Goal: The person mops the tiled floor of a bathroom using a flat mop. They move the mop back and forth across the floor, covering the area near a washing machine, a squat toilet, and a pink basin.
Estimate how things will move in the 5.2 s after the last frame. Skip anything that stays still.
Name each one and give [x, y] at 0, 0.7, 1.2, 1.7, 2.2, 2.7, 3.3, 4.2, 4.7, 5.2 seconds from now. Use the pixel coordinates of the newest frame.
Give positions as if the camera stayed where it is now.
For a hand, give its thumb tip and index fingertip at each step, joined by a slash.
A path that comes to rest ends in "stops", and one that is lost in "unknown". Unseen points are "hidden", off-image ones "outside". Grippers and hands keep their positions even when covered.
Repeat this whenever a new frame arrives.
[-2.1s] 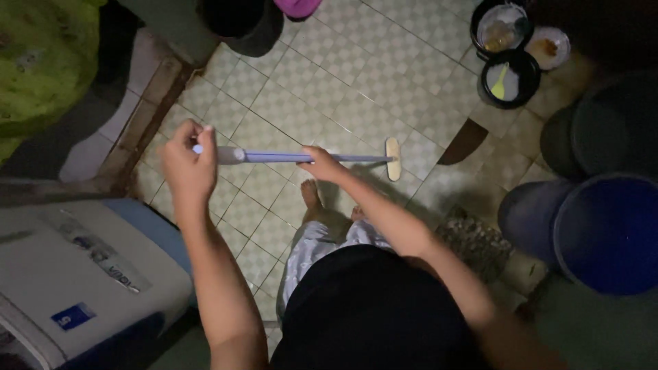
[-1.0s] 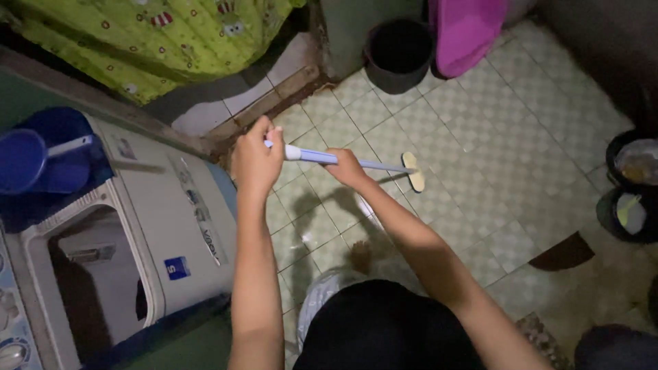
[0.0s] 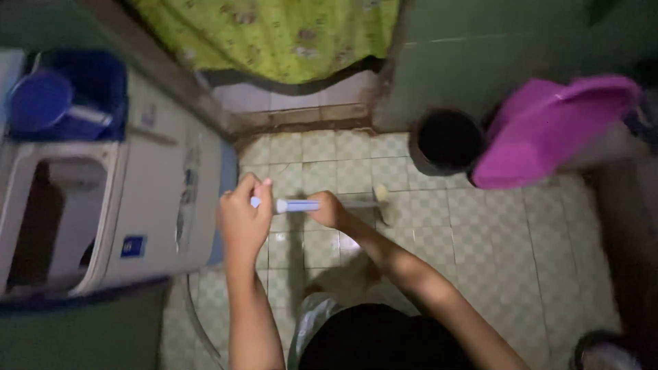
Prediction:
flat mop with lavender handle and cream head: [337, 205] [295, 214] [135, 322] [260, 284] [188, 322] [380, 303] [329, 352] [258, 324] [233, 321] [259, 315]
left hand: [269, 183]/[262, 198] [228, 250]/[225, 256] outside [170, 303]/[162, 308] [41, 349]/[40, 364] [309, 321]/[305, 324] outside [139, 354]/[140, 360] [116, 346]/[114, 355] [150, 333]/[148, 342]
right hand: [308, 210]/[309, 209] [285, 229]/[291, 225] [142, 325]/[149, 318] [255, 274]/[257, 275] [179, 317]/[181, 311] [357, 287]/[357, 289] [300, 339]/[295, 334] [244, 311]/[245, 311] [225, 311]/[228, 310] [250, 305]/[253, 301]

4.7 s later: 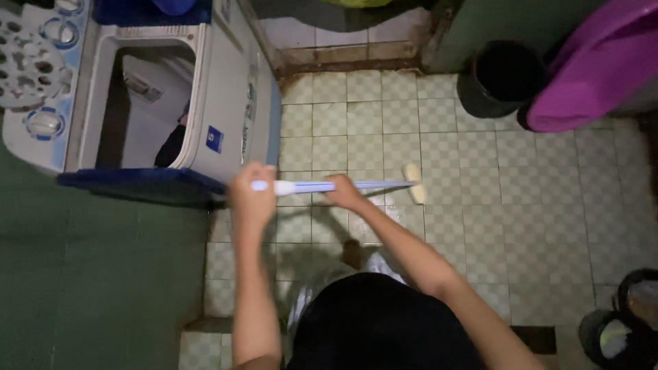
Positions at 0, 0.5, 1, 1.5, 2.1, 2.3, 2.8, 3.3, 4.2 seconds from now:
flat mop with lavender handle and cream head: [353, 186] [370, 189] [413, 187] [559, 197] [606, 185] [647, 206] [610, 129] [622, 145] [652, 188]
left hand: [269, 175]/[267, 185] [290, 176]/[288, 184] [347, 164]/[339, 172] [531, 175]/[518, 174] [620, 138]/[600, 148] [630, 180]/[614, 168] [615, 59]/[599, 61] [626, 88]/[609, 87] outside/[653, 126]
right hand: [324, 196]/[326, 195] [341, 198]/[343, 195] [377, 194]/[379, 193] [500, 197]/[501, 193] [526, 187]/[524, 178] [568, 204]/[575, 197] [538, 127]/[541, 123] [540, 152]/[546, 149] [576, 178]/[580, 178]

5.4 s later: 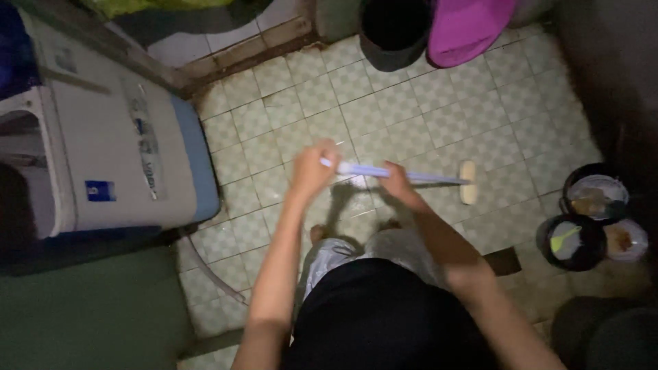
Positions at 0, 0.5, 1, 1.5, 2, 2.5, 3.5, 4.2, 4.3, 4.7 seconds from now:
flat mop with lavender handle and cream head: [405, 176] [279, 179] [294, 194] [310, 195] [420, 261] [474, 278] [365, 217] [304, 184] [276, 186] [216, 233]
left hand: [335, 157]/[332, 155] [170, 169]/[169, 173] [200, 176]/[200, 179] [215, 154]/[214, 157] [369, 216]/[366, 214] [449, 236]/[441, 234] [275, 183]/[275, 188] [185, 197]/[184, 198] [161, 214]/[158, 219] [77, 316]/[90, 328]
right hand: [377, 176]/[377, 171] [263, 186]/[264, 181] [281, 196]/[283, 194] [294, 190]/[296, 186] [392, 239]/[393, 238] [430, 246]/[435, 245] [336, 205]/[339, 202] [286, 188]/[287, 187] [270, 197]/[271, 196] [223, 245]/[224, 243]

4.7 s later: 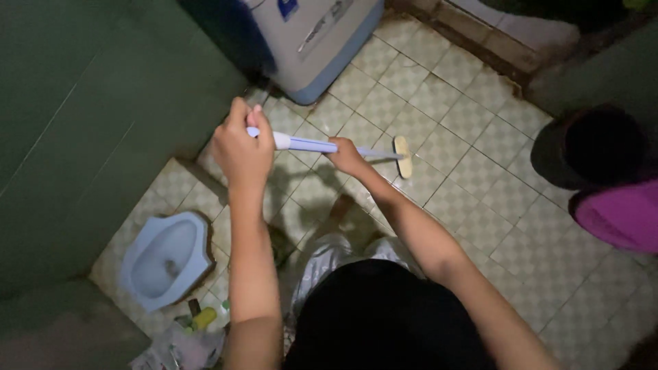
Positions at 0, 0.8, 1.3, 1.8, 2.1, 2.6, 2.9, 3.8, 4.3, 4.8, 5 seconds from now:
flat mop with lavender handle and cream head: [354, 151] [290, 153] [291, 148] [284, 143] [256, 126] [361, 200] [293, 137] [396, 186] [247, 246] [205, 229] [186, 237]
left hand: [257, 108]/[252, 125] [185, 104]/[182, 110] [206, 98]/[199, 106] [193, 84]/[188, 93] [149, 38]/[140, 47] [294, 153]/[288, 152] [198, 64]/[192, 70] [325, 148]/[322, 150] [163, 335]/[167, 342] [151, 312]/[150, 318] [127, 332]/[126, 339]
right hand: [325, 153]/[327, 152] [278, 153]/[283, 152] [284, 152]/[287, 151] [278, 147]/[284, 141] [244, 125]/[251, 125] [353, 195]/[353, 195] [285, 137]/[289, 135] [374, 181]/[377, 180] [252, 255]/[248, 248] [231, 230]/[226, 224] [216, 240]/[211, 235]

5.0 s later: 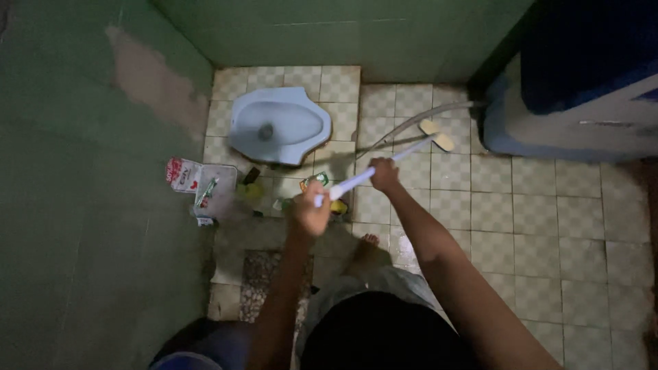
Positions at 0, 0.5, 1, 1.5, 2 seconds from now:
flat mop with lavender handle and cream head: [390, 162] [403, 173] [452, 207] [566, 246] [657, 267]
left hand: [327, 193]/[322, 197] [333, 114]/[324, 131] [400, 141]/[391, 144] [574, 172]/[563, 172] outside
right hand: [369, 176]/[368, 167] [371, 170]/[378, 166] [416, 194]/[422, 193] [519, 220]/[521, 222] [583, 243]/[579, 239]

